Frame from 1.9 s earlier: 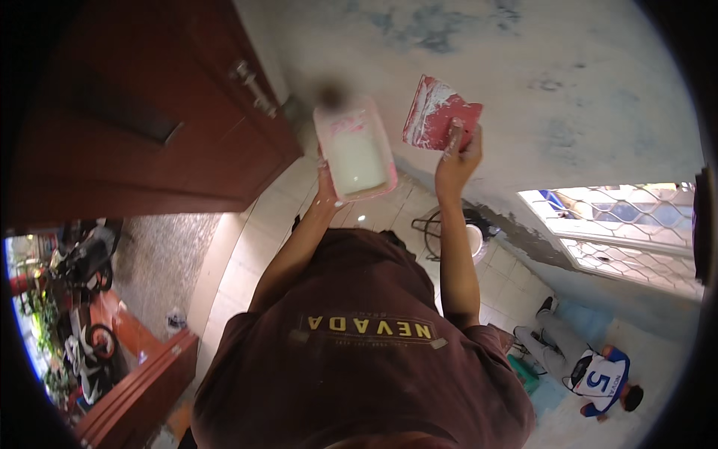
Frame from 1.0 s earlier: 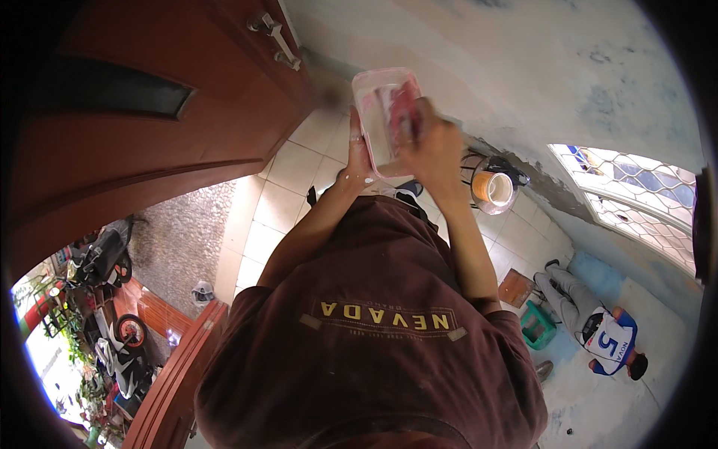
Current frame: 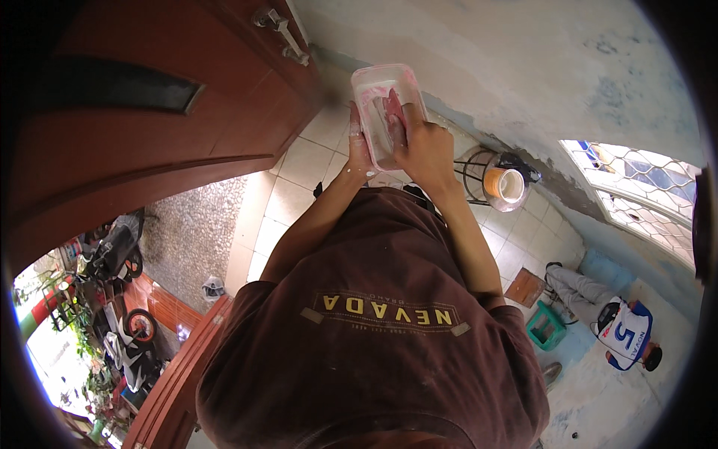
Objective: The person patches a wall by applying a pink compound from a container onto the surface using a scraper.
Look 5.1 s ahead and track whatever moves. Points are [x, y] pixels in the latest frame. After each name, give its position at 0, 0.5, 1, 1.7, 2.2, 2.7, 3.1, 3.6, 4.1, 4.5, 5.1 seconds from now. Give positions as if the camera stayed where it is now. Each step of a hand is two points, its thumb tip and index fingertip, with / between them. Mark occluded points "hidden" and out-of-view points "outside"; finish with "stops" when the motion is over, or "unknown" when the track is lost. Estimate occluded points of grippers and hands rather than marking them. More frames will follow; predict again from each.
pink plastic container: [388, 116] [367, 121] [371, 127] [358, 133] [345, 134] [338, 122] [350, 86] [368, 52] [373, 33] [362, 30] [349, 50]
red plastic scraper: [393, 114] [396, 108] [381, 133] [390, 134] [400, 111] [407, 65] [405, 45] outside outside outside outside
left hand: [354, 106]/[387, 92] [331, 113]/[371, 103] [324, 117]/[374, 107] [323, 130]/[360, 117] [306, 134]/[336, 118] [298, 126]/[330, 108] [313, 87]/[346, 71] [338, 54]/[365, 41] [340, 30]/[370, 19] [327, 23]/[361, 14] [319, 31]/[353, 29]
right hand: [397, 121]/[408, 117] [401, 108]/[411, 105] [383, 138]/[396, 131] [409, 137]/[402, 134] [419, 122]/[407, 107] [431, 69]/[420, 61] [426, 46]/[417, 41] outside outside unknown

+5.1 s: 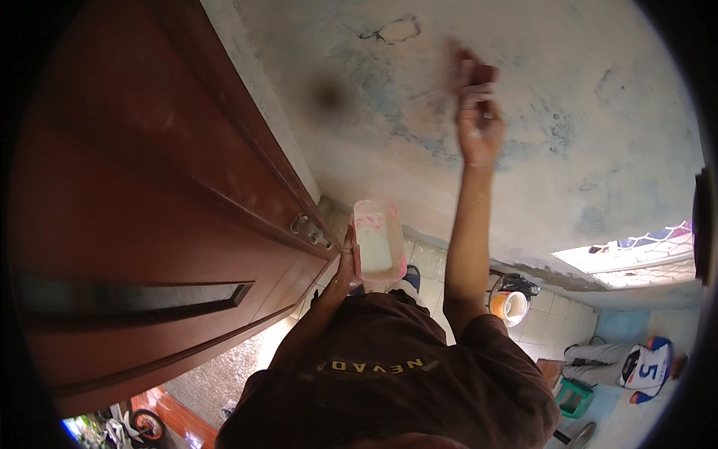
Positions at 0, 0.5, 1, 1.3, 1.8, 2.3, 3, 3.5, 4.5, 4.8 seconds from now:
pink plastic container: [378, 241] [374, 235] [387, 220] [389, 221] [398, 229] [402, 230] [395, 235] [393, 237] [402, 240] [401, 241]
red plastic scraper: [471, 74] [387, 144] [536, 102] [408, 136] [498, 125] [508, 102] [457, 143] [445, 185] [478, 150] [528, 171]
left hand: [351, 224]/[378, 216] [342, 223]/[368, 217] [362, 210]/[387, 202] [359, 219]/[383, 208] [371, 231]/[393, 215] [376, 234]/[398, 217] [368, 232]/[390, 217] [366, 236]/[388, 224] [376, 239]/[397, 225] [376, 241]/[398, 226]
right hand: [492, 97]/[486, 70] [403, 145]/[388, 135] [554, 138]/[532, 101] [421, 130]/[403, 123] [520, 138]/[492, 114] [523, 133]/[508, 111] [474, 150]/[460, 132] [454, 183]/[439, 175] [491, 161]/[485, 149] [541, 184]/[520, 154]

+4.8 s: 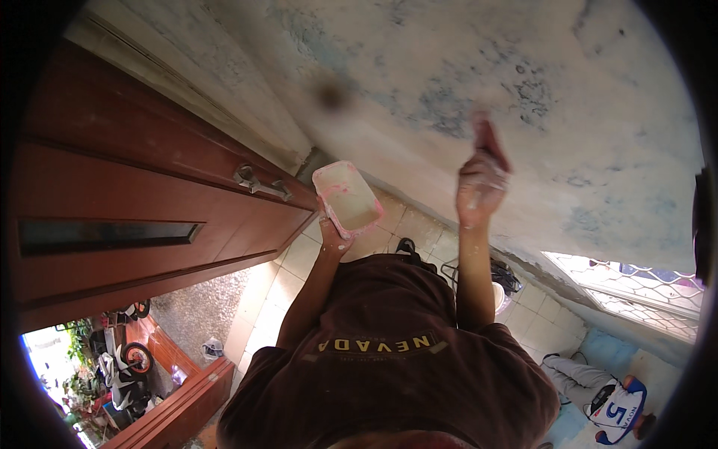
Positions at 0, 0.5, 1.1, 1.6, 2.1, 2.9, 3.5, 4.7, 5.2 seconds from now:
pink plastic container: [348, 200] [367, 199] [383, 207] [387, 214] [398, 219] [408, 215] [410, 217] [403, 210] [380, 211]
red plastic scraper: [489, 141] [485, 123] [427, 142] [507, 178] [519, 151] [553, 190] [520, 169] [455, 211] [496, 170]
left hand: [319, 197]/[349, 184] [341, 192]/[368, 185] [356, 204]/[383, 191] [360, 211]/[389, 197] [370, 215]/[398, 203] [381, 211]/[409, 199] [383, 212]/[412, 199] [377, 204]/[405, 190] [355, 210]/[376, 195]
right hand: [505, 161]/[482, 118] [501, 148]/[494, 125] [438, 150]/[425, 143] [519, 183]/[499, 156] [537, 175]/[524, 150] [553, 208]/[547, 189] [536, 192]/[527, 179] [471, 212]/[461, 203] [505, 180]/[495, 165]

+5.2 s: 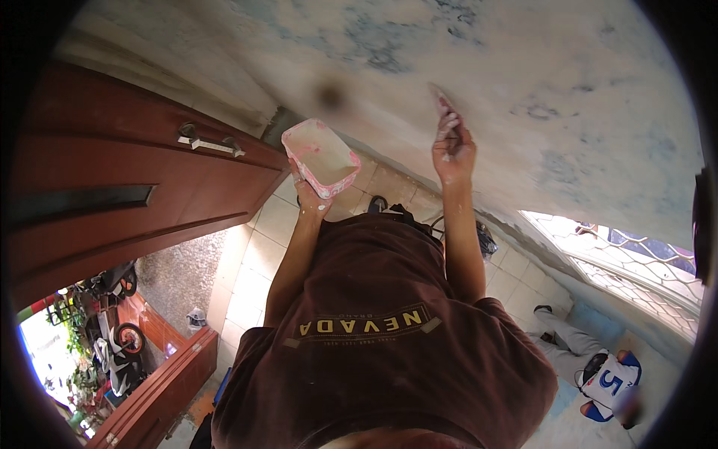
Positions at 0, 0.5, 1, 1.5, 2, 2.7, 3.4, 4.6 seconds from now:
pink plastic container: [321, 158] [342, 155] [348, 153] [360, 150] [353, 154] [357, 156] hidden [300, 184]
red plastic scraper: [447, 110] [415, 139] [485, 118] [493, 112] [398, 136] [457, 159] [435, 148] [423, 78]
left hand: [293, 158]/[318, 142] [313, 149]/[341, 136] [319, 148]/[349, 134] [328, 142]/[359, 130] [324, 149]/[353, 135] [329, 149]/[358, 137] unknown
right hand: [458, 120]/[446, 104] [423, 137]/[415, 133] [503, 143]/[483, 115] [515, 137]/[502, 119] [409, 129]/[397, 124] [465, 159]/[456, 148] [448, 152]/[439, 143] [436, 83]/[420, 67]

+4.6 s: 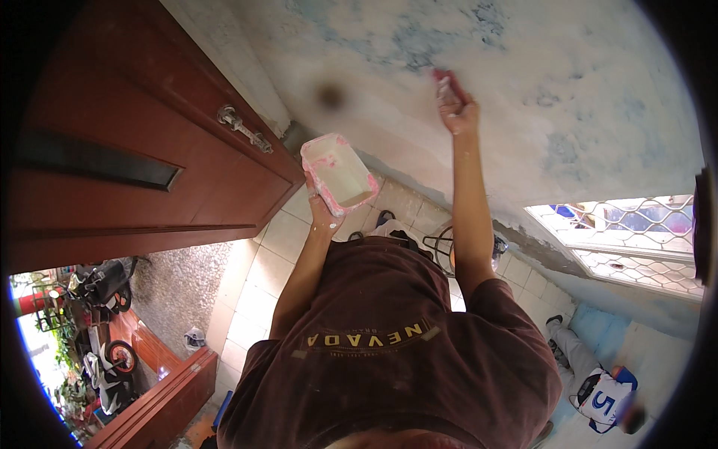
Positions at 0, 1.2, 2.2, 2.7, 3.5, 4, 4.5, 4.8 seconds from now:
pink plastic container: [339, 174] [398, 175] [415, 185] [417, 183] [376, 183] [374, 180] [374, 179] [388, 176]
red plastic scraper: [450, 85] [522, 147] [488, 119] [489, 184] [401, 180] [372, 185] [415, 178] [441, 171]
left hand: [307, 172]/[333, 159] [370, 167]/[394, 158] [390, 177]/[411, 169] [387, 173]/[416, 165] [346, 172]/[378, 160] [337, 171]/[373, 161] [340, 170]/[377, 163] [359, 166]/[387, 158]
right hand: [460, 90]/[448, 76] [532, 155]/[522, 129] [497, 132]/[492, 123] [502, 192]/[498, 183] [403, 184]/[408, 167] [374, 178]/[383, 168] [423, 178]/[409, 176] [453, 174]/[443, 167]

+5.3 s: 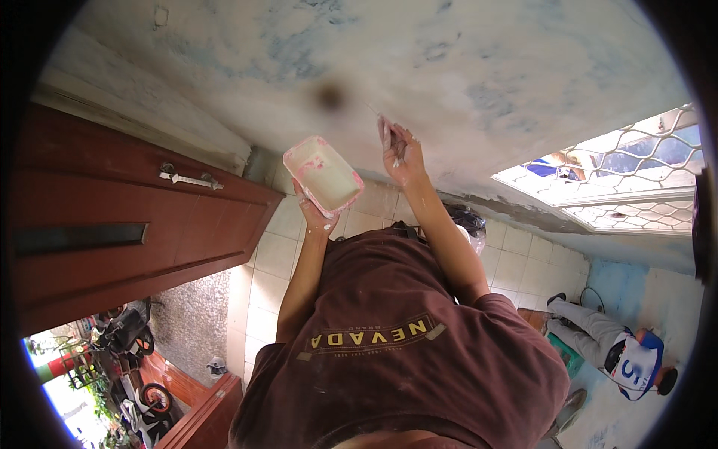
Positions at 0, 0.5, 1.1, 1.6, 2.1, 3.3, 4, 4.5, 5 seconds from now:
pink plastic container: [323, 176] [334, 189] [357, 202] [361, 204] [353, 209] [355, 188] [378, 190] [377, 197] [379, 197]
red plastic scraper: [388, 131] [450, 145] [487, 116] [485, 106] [409, 90] [443, 103] [399, 185] [384, 203] [383, 201]
left hand: [293, 179]/[317, 162] [306, 194]/[328, 175] [332, 203]/[353, 186] [332, 207]/[355, 187] [325, 216]/[346, 195] [328, 188]/[350, 169] [342, 185]/[369, 169] stops
right hand: [405, 125]/[396, 118] [459, 135]/[456, 128] [493, 128]/[483, 113] [488, 121]/[475, 104] [422, 102]/[419, 97] [460, 107]/[450, 100] [416, 188]/[420, 176] [392, 201]/[396, 181] [393, 181]/[395, 171]

